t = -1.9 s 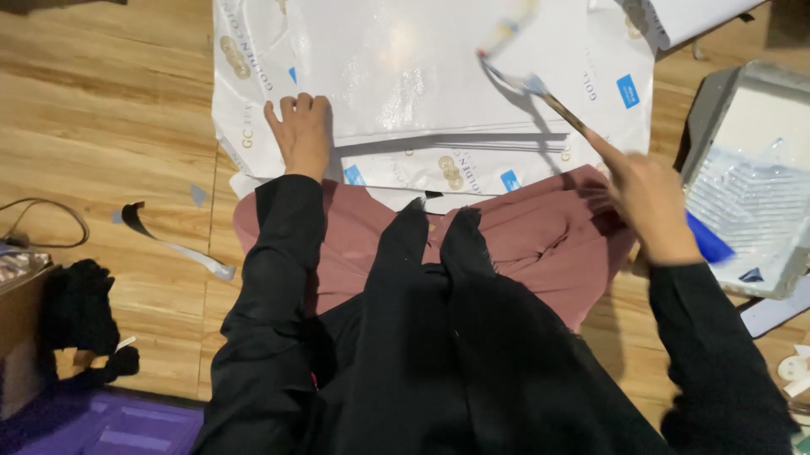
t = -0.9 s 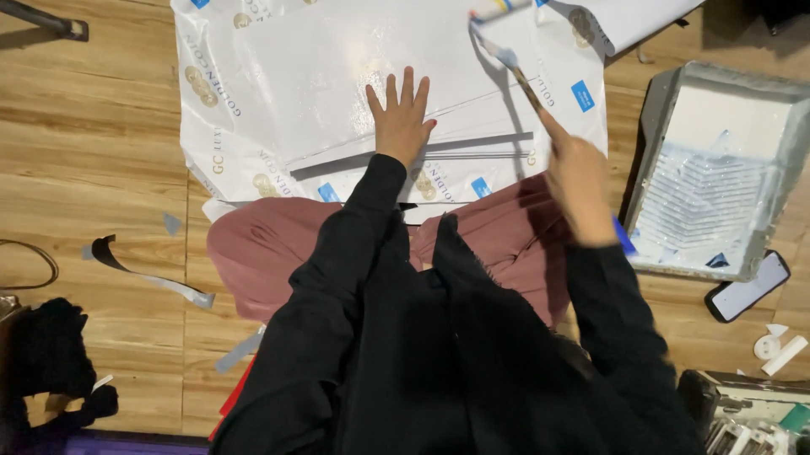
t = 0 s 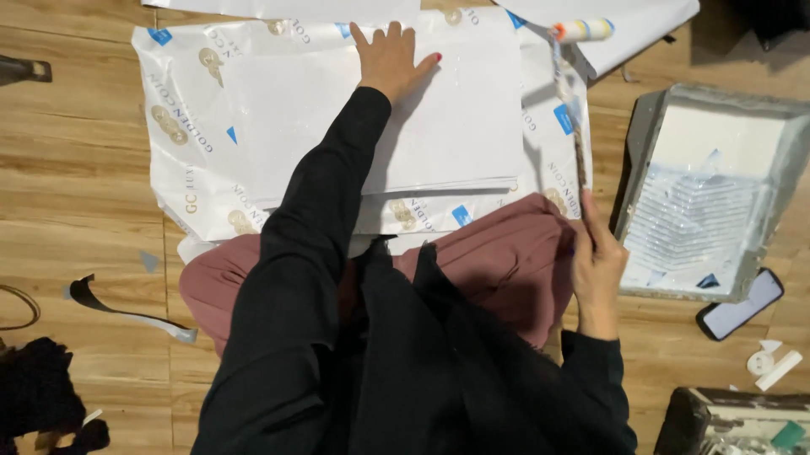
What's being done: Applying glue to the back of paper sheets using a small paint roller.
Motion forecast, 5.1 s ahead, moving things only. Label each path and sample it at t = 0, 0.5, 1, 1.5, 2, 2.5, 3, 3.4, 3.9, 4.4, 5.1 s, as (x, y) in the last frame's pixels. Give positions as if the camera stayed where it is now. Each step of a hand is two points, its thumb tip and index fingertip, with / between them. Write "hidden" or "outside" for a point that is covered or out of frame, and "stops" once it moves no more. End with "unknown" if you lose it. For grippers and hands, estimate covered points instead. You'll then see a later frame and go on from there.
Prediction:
small paint roller with blue handle: (580, 158) (517, 165) (550, 127) (558, 124) (351, 99) (383, 115) (548, 152) (513, 133) (398, 161) (371, 199) (527, 208)
left hand: (437, 54)/(407, 39) (431, 193)/(441, 167) (434, 180)/(438, 166) (433, 181)/(436, 176) (432, 192)/(433, 176) (427, 189)/(428, 178) (427, 171)/(434, 164) (257, 182)/(245, 167) (258, 189)/(257, 165) (252, 196)/(256, 175) (252, 190)/(250, 175)
right hand: (581, 228)/(588, 195) (543, 226)/(529, 192) (618, 166)/(576, 137) (632, 147)/(586, 128) (426, 99)/(373, 93) (456, 125)/(403, 114) (617, 182)/(578, 161) (589, 154)/(536, 141) (466, 175)/(418, 162) (437, 203)/(389, 198) (593, 258)/(551, 219)

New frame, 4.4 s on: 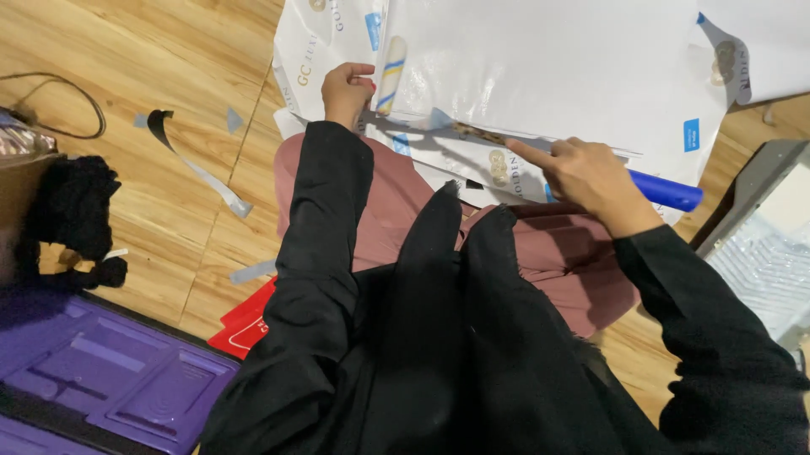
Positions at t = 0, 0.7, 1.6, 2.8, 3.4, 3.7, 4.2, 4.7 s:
small paint roller with blue handle: (487, 135) (668, 203) (784, 278) stops
white paper sheet: (532, 63) (532, 63) (538, 50) (537, 46) (543, 46) (538, 46) (584, 53) (572, 39)
left hand: (360, 92)/(372, 73) (359, 87)/(365, 70) outside (413, 4)/outside outside (397, 16)/(387, 13) (460, 61)/(462, 62) (434, 18)/(439, 18)
right hand: (558, 161)/(516, 137) (687, 268)/(661, 217) (689, 355)/(700, 348) (651, 117)/(668, 113) (652, 118)/(665, 113) (661, 114)/(664, 111) (675, 92)/(698, 79) (695, 78)/(713, 70)

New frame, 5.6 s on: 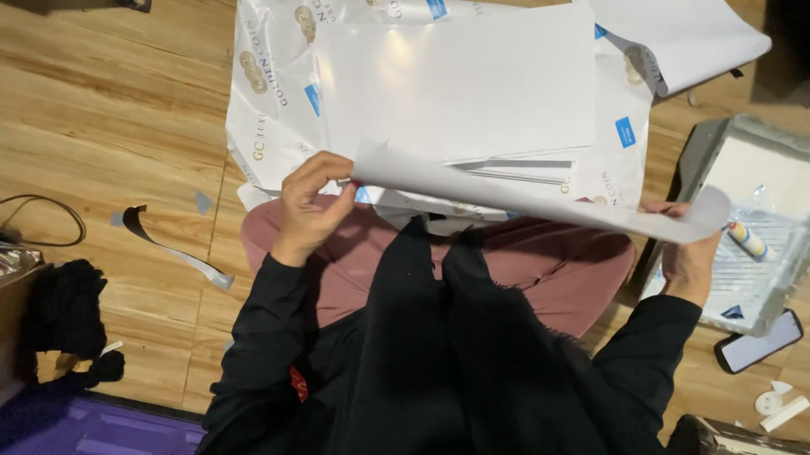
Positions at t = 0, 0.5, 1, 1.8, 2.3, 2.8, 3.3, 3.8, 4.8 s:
small paint roller with blue handle: (715, 259) (715, 259) (715, 259) (715, 259) (751, 357) (709, 307) (452, 152) (480, 162) (440, 180)
white paper sheet: (532, 200) outside outside hidden hidden hidden hidden hidden hidden
left hand: (352, 178)/(356, 176) outside unknown
right hand: (666, 207)/(672, 211) outside outside (667, 343)/(693, 328) (695, 369)/(705, 351) (728, 311)/(741, 276) (531, 168)/(484, 149) (567, 168)/(515, 153) (559, 185)/(508, 170)

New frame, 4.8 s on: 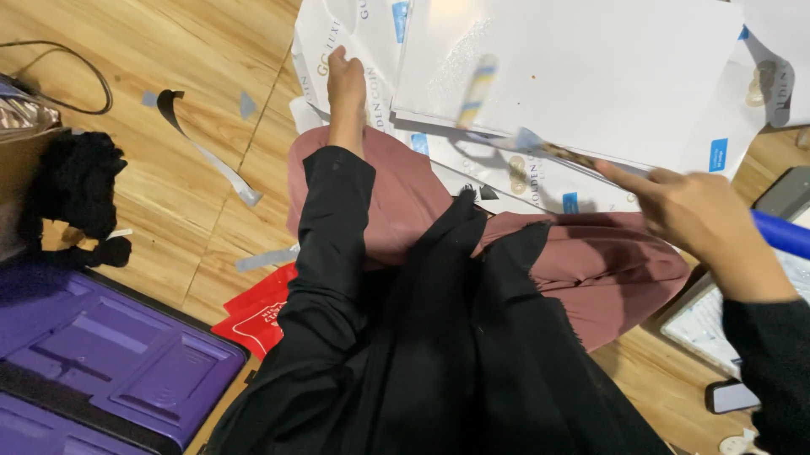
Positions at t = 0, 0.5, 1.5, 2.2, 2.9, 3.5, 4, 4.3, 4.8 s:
small paint roller with blue handle: (580, 159) (514, 88) (550, 82) (473, 91) (526, 84) (619, 226) (614, 219) (648, 204) (644, 228)
white paper sheet: (557, 70) (557, 70) (557, 70) (557, 70) (557, 70) (562, 62) (551, 65) (548, 66) (542, 57)
left hand: (351, 70)/(339, 50) (391, 99)/(389, 78) (390, 97)/(390, 83) (392, 96)/(388, 83) (378, 91)/(399, 52) (484, 99)/(511, 61) stops
right hand: (653, 194)/(603, 161) (585, 120)/(541, 92) (613, 119)/(570, 82) (531, 161)/(497, 116) (562, 167)/(550, 114) (640, 291)/(640, 249) (630, 283)/(636, 243) (663, 269)/(668, 224) (657, 294)/(666, 251)

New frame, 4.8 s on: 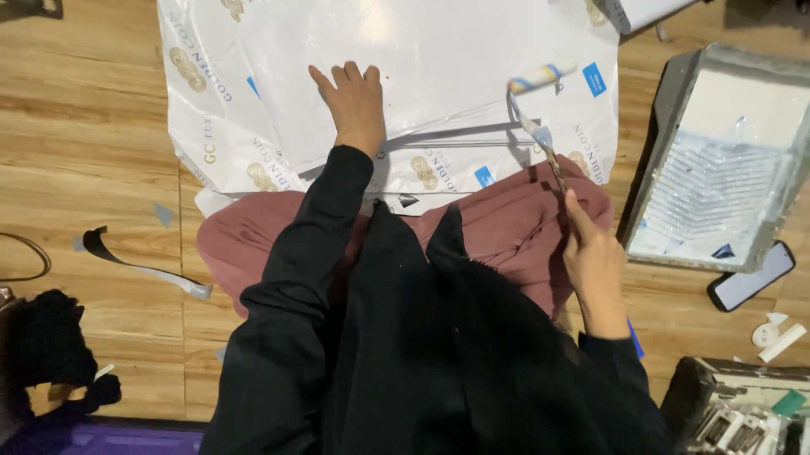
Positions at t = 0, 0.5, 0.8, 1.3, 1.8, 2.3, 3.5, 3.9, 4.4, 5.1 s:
small paint roller with blue handle: (557, 173) (524, 71) (524, 69) (711, 190) (696, 207) (670, 278) (538, 84) (517, 71) (520, 79) (596, 81)
white paper sheet: (399, 70) (399, 70) (399, 70) (412, 59) (406, 73) (397, 87) (409, 76) stops
left hand: (360, 124)/(365, 87) (358, 123)/(364, 88) (355, 120)/(363, 87) outside (490, 76)/(483, 17) (425, 153)/(424, 129) (280, 140)/(260, 100) stops
right hand: (581, 230)/(568, 189) (553, 127)/(536, 93) (551, 118)/(537, 84) (706, 246)/(719, 213) (699, 254)/(700, 227) (674, 320)/(675, 297) (609, 111)/(555, 83) (584, 97)/(540, 71) (586, 108)/(541, 83) (647, 123)/(619, 95)

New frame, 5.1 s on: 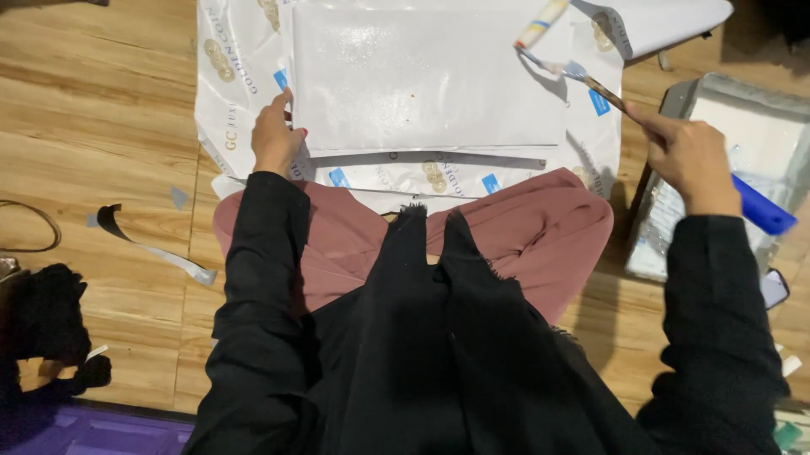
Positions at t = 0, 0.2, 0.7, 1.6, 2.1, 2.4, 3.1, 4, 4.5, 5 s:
small paint roller with blue handle: (607, 95) (626, 137) (512, 191) (661, 258) (665, 252) stops
left hand: (302, 132)/(287, 93) (303, 132)/(289, 92) (302, 130)/(290, 91) (302, 151)/(292, 130) (308, 147)/(295, 129) (313, 140)/(287, 104) (570, 136)/(563, 103) (558, 81)/(596, 39) (450, 138)/(452, 108) (423, 98)/(421, 75)
right hand: (654, 135)/(629, 108) (667, 178)/(641, 144) (570, 219)/(528, 192) (636, 286)/(658, 278) (557, 145)/(560, 131) (551, 146)/(565, 138) (557, 146)/(569, 133) (584, 47)/(575, 61) unknown

